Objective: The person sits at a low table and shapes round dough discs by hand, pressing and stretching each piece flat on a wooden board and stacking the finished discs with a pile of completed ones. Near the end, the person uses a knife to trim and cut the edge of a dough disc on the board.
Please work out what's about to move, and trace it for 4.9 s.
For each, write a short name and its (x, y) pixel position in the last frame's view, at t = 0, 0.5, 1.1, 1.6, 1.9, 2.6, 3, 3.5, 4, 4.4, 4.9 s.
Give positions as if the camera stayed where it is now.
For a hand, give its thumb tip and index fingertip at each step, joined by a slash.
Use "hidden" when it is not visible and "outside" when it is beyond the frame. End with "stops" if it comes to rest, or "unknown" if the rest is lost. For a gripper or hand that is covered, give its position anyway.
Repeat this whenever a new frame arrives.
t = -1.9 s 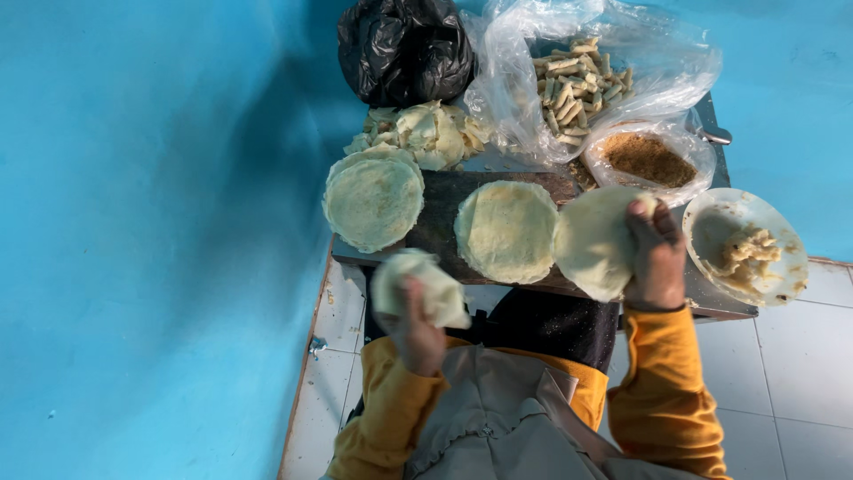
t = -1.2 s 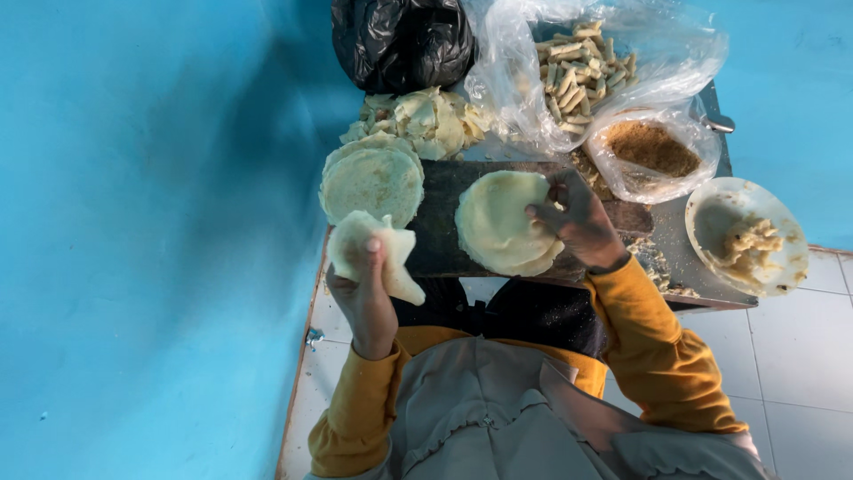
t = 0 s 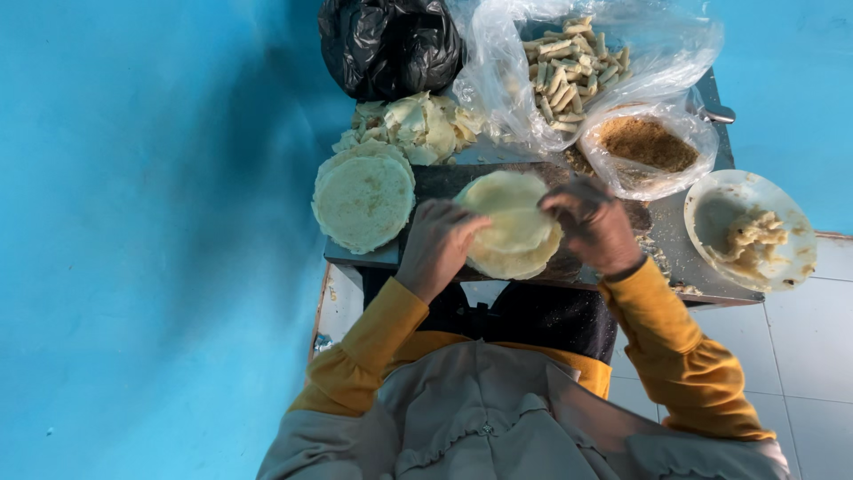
long kitchen knife: (716, 115) (716, 115) (716, 115) (716, 115) (716, 115) hidden hidden (526, 233) (515, 242) (507, 238) (504, 239)
left hand: (475, 232)/(490, 219) (483, 250)/(475, 247) (473, 200)/(465, 200) (502, 219)/(481, 174) (489, 221)/(463, 177) (484, 238)/(464, 195) (498, 240)/(471, 190) (510, 256)/(495, 207) (508, 250)/(495, 205) (452, 225)/(448, 180) (513, 247)/(491, 191)
right hand: (546, 211)/(538, 207) (572, 221)/(554, 218) (513, 191)/(519, 182) (506, 210)/(497, 181) (516, 219)/(512, 193) (686, 99)/(674, 90) (827, 165)/(821, 130) (549, 331)/(575, 287) (527, 337)/(540, 272) (506, 334)/(527, 273) (504, 329)/(520, 269)

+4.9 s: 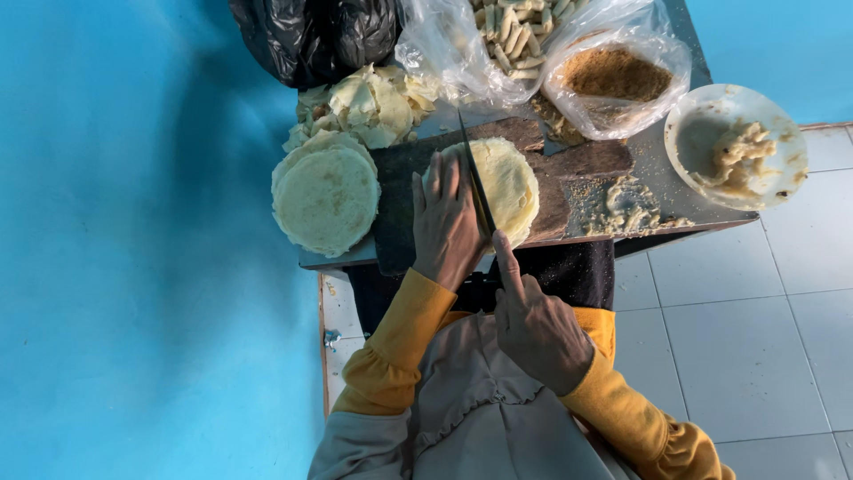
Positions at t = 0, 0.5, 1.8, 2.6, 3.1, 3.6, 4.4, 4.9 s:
long kitchen knife: (485, 207) (483, 204) (492, 203) (505, 222) (505, 222) (505, 222) (503, 198) (497, 212)
right hand: (502, 298)/(507, 235) (500, 289)/(505, 229) (519, 291)/(522, 230) (528, 255)/(533, 197) (513, 201)/(509, 176) (489, 172)/(495, 153) (520, 266)/(522, 212) (521, 291)/(518, 240)

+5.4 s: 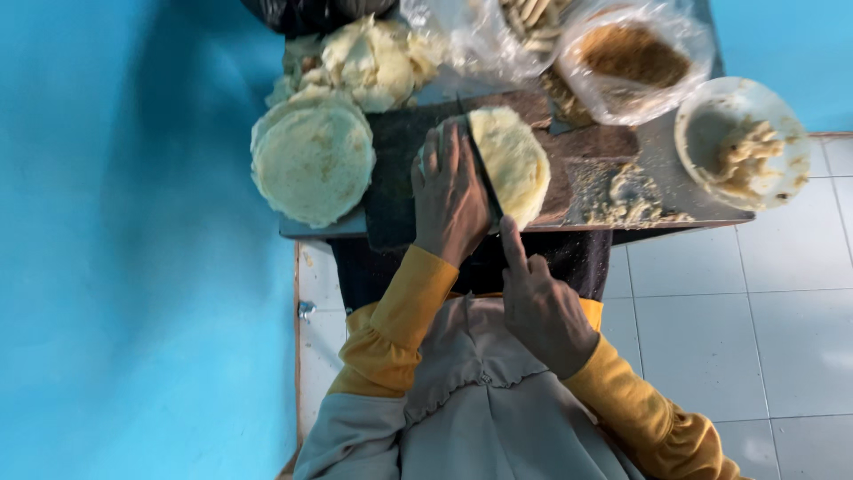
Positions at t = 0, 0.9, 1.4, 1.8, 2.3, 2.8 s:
long kitchen knife: (490, 195) (490, 200) (494, 201) (494, 203) (493, 193) (485, 167)
right hand: (509, 273)/(513, 218) (505, 274)/(512, 218) (509, 277)/(513, 223) (505, 276)/(512, 221) (505, 273)/(513, 218) (502, 257)/(513, 197)

